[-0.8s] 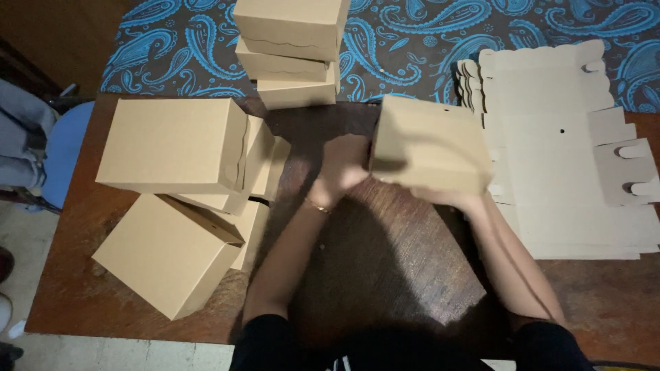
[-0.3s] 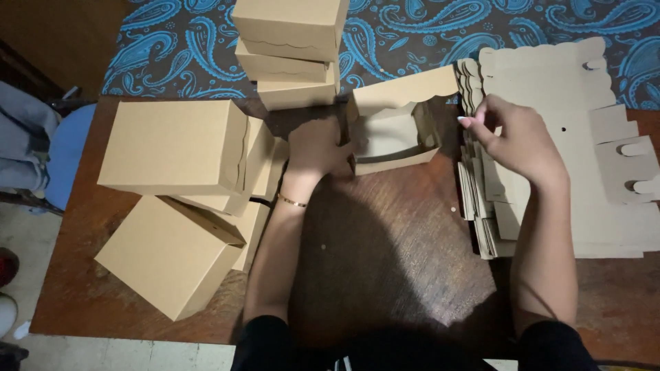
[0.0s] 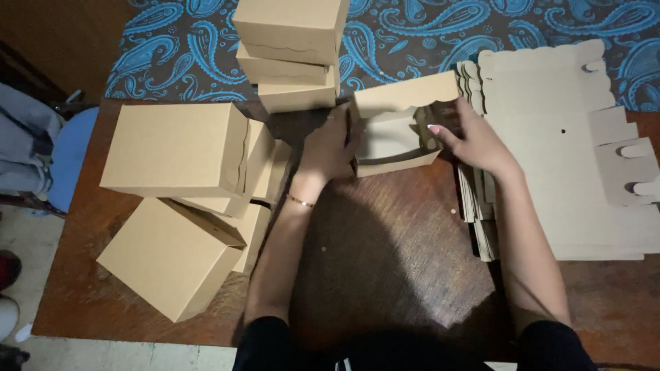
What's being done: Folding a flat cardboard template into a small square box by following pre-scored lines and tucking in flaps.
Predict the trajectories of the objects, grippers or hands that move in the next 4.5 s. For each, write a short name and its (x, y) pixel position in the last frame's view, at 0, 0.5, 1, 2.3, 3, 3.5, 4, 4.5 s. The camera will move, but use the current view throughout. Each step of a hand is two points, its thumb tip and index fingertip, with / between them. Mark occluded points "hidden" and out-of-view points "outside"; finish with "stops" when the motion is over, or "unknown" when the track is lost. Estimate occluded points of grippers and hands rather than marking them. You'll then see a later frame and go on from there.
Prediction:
small brown cardboard box: (400, 126) (404, 138) (402, 141) (399, 133) (398, 132) (390, 136) (408, 100) (354, 39)
left hand: (356, 149)/(346, 110) (352, 170)/(353, 112) (346, 152)/(346, 87) (399, 142)/(384, 108) (396, 145)/(382, 114) (386, 148)/(344, 106) (387, 139)/(360, 75) (303, 82)/(296, 60)
right hand: (436, 129)/(449, 104) (453, 131)/(444, 111) (467, 134)/(448, 89) (402, 134)/(417, 101) (400, 140)/(414, 108) (421, 134)/(448, 126) (428, 119)/(435, 108) (501, 94)/(476, 62)

